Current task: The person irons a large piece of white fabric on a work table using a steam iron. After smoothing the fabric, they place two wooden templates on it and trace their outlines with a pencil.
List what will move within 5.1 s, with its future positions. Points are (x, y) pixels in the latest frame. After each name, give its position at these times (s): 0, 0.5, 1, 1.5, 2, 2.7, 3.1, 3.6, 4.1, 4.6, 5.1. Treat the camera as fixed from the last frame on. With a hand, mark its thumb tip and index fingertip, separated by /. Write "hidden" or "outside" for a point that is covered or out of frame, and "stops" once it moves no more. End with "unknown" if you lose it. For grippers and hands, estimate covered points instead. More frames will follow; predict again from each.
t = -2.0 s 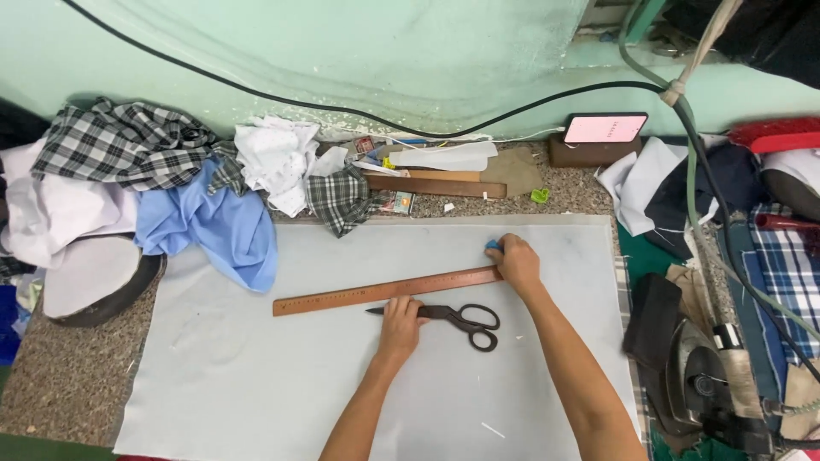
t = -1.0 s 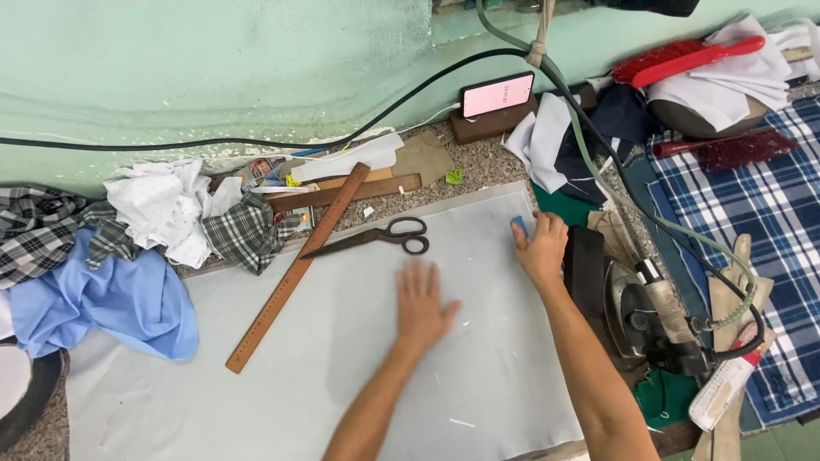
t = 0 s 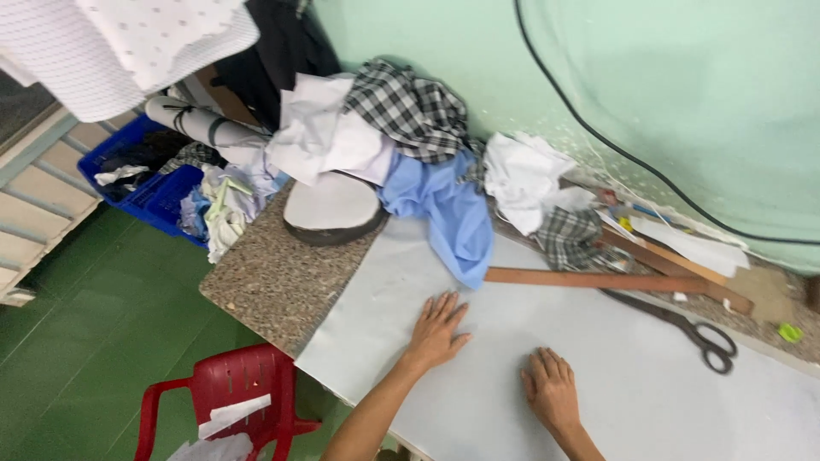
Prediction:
large white fabric: (340, 141) (323, 138) (299, 229) (609, 442) (625, 452) outside (718, 386) (508, 267) (509, 354) (516, 366) (524, 369)
left hand: (466, 332)/(463, 302) (352, 280)/(341, 263) (314, 295)/(333, 276) (499, 363)/(503, 359) (545, 410)/(539, 402) (535, 452)/(530, 384) (766, 358)/(726, 322) (388, 269)/(371, 264) (349, 380)/(301, 393) outside outside
right hand: (521, 367)/(532, 350) (358, 146)/(386, 141) (414, 248)/(415, 243) (750, 439)/(796, 429) outside outside outside outside outside outside outside

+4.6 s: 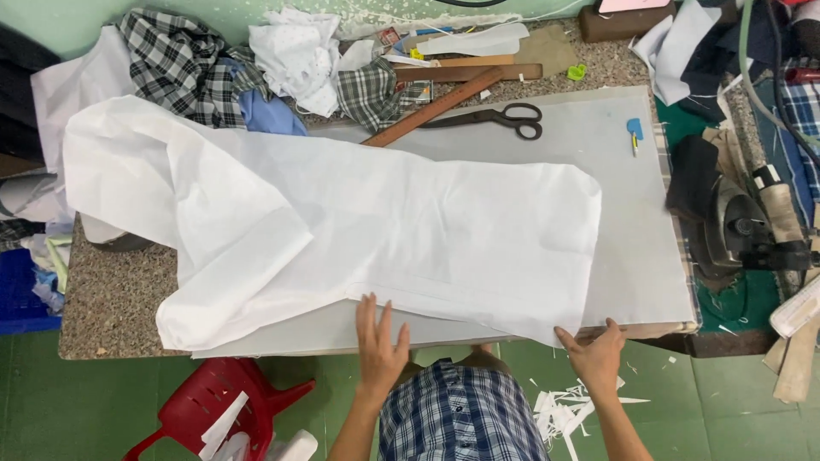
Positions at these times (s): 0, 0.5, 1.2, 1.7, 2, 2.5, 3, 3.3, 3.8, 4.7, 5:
large white fabric: (346, 230) (350, 228) (342, 166) (298, 169) (325, 179) (318, 185) stops
left hand: (406, 323)/(389, 301) (432, 327)/(407, 299) outside (243, 298)/(256, 286) (276, 346)/(286, 320) (400, 247)/(397, 221) (304, 246)/(289, 230) (302, 243)/(281, 228) (397, 254)/(375, 226) (340, 410)/(351, 392) (271, 397)/(294, 378)
right hand: (558, 328)/(610, 322) (589, 294)/(597, 321) outside (558, 229)/(556, 240) (570, 286)/(586, 282) (425, 278)/(418, 254) (488, 219)/(501, 199) (441, 262)/(443, 235) (743, 270)/(806, 248) (430, 292)/(424, 266) (351, 271)/(346, 248)

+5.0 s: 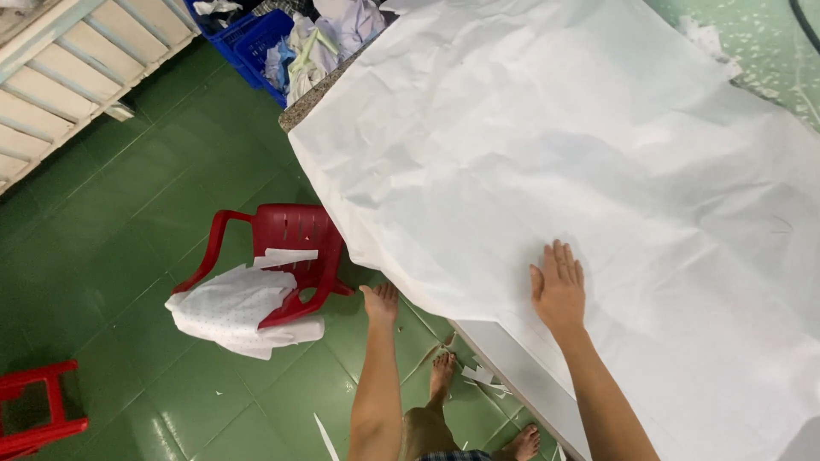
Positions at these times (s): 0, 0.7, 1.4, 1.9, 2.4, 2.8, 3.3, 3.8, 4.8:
large white fabric: (589, 199) (532, 203) (546, 184) stops
steam iron: outside outside outside outside outside (582, 330) (505, 189) (625, 311) (745, 392)
left hand: (360, 282)/(379, 285) (338, 296)/(329, 301) (548, 299)/(536, 259) outside (645, 387)/(644, 343) (478, 234)/(474, 205) (452, 222)/(445, 193) (605, 291)/(607, 248) (518, 252)/(511, 222)
right hand: (531, 270)/(545, 249) (532, 257)/(541, 238) outside outside outside (573, 307)/(590, 302) (491, 162)/(509, 170) (631, 282)/(642, 298) (760, 356)/(773, 373)

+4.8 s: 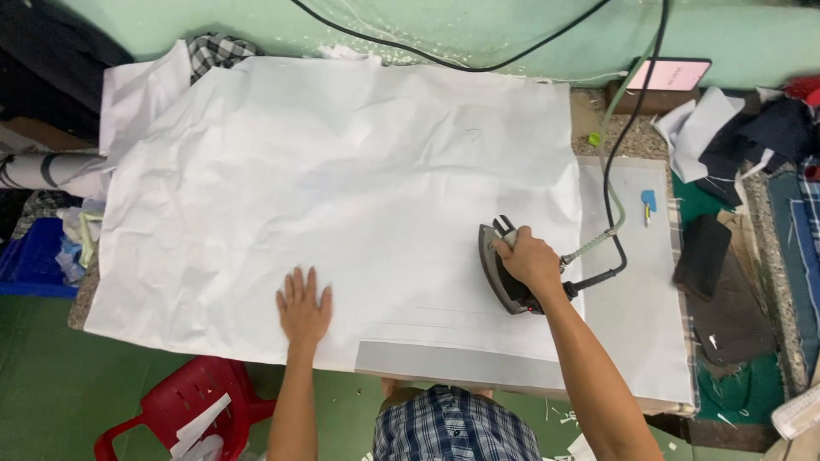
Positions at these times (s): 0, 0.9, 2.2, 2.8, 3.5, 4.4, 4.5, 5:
steam iron: (515, 269) (305, 259) (543, 275) (460, 325) (399, 330) (581, 348) (565, 346) (420, 328)
left hand: (330, 288)/(313, 269) (273, 301)/(249, 290) (440, 260)/(420, 237) (313, 313)/(294, 292) (322, 307)/(294, 289) (451, 302)/(428, 277) (448, 302)/(427, 277) (328, 304)/(311, 284)
right hand: (497, 242)/(520, 243) (281, 257)/(293, 240) (537, 255)/(555, 262) (437, 342)/(452, 319) (371, 345)/(390, 330) (560, 355)/(571, 335) (545, 353)/(557, 333) (396, 337)/(415, 322)

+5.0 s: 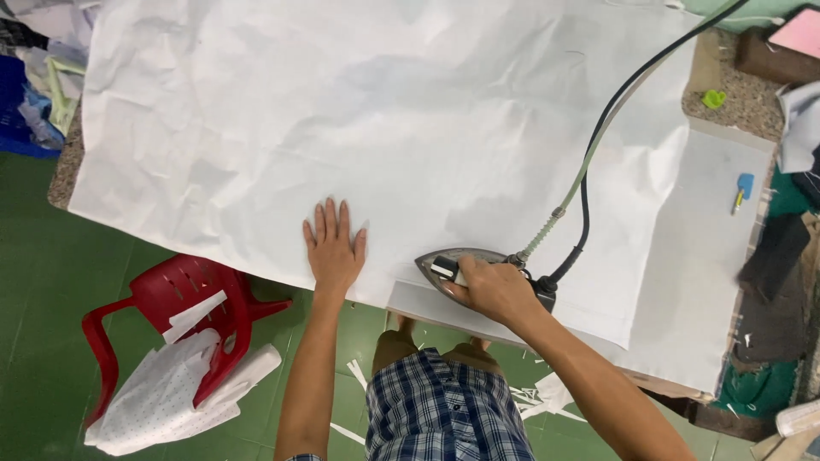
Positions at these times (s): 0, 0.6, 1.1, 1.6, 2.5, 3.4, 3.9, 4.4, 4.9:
steam iron: (477, 280) (365, 179) (406, 182) (534, 199) (448, 169) (605, 240) (698, 292) outside outside
left hand: (365, 231)/(346, 204) (337, 225)/(314, 202) (367, 205)/(337, 179) (452, 188)/(432, 156) (343, 208)/(318, 183) (345, 204)/(314, 181) unknown
right hand: (447, 286)/(468, 272) (344, 174)/(371, 167) (379, 165)/(405, 166) (516, 172)/(533, 187) (420, 150)/(445, 157) (596, 200)/(608, 223) (683, 263)/(696, 281) outside (686, 280)/(725, 263)

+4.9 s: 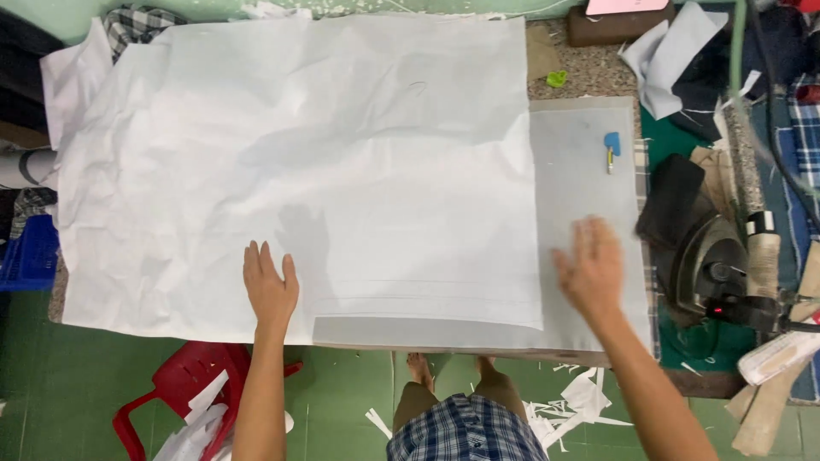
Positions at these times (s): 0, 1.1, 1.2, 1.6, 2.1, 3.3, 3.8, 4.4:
steam iron: (720, 275) (720, 275) (726, 266) (736, 273) (416, 314) (367, 284) (461, 268) (310, 273)
left hand: (287, 259)/(266, 246) (362, 280)/(339, 253) (397, 281)/(371, 254) (562, 345)/(557, 305) (272, 288)/(245, 274) (370, 270)/(349, 239) (387, 268)/(366, 239) (261, 271)/(241, 254)
right hand: (561, 248)/(583, 222) (685, 252)/(710, 237) (732, 246)/(777, 236) (744, 241)/(758, 245) (411, 308)/(437, 301) (366, 269)/(383, 271) (460, 255)/(483, 253) (294, 276)/(317, 265)

